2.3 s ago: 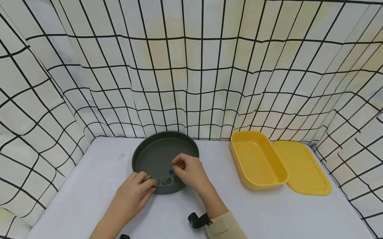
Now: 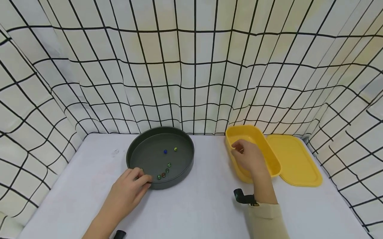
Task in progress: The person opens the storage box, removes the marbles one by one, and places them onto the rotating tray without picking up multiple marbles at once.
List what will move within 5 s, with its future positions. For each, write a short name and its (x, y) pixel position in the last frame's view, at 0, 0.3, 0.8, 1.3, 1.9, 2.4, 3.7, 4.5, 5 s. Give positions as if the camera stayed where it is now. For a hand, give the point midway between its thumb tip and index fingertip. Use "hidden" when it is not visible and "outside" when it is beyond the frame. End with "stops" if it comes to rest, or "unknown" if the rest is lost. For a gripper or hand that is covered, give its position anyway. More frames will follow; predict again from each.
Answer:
green glass marble: hidden hidden hidden hidden hidden (242, 144) (206, 149) (182, 152) (173, 161)
right hand: (224, 148) (228, 153) (229, 161) (235, 169) (231, 156) (234, 139) (200, 143) (175, 147) (166, 160)

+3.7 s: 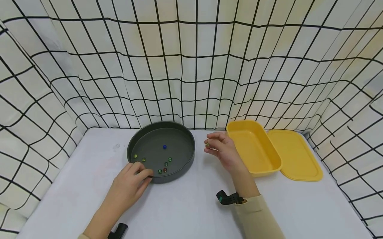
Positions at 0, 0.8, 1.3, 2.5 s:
green glass marble: (207, 145) (183, 148) (174, 156) hidden
right hand: (200, 138) (176, 143) (167, 155) (228, 167)

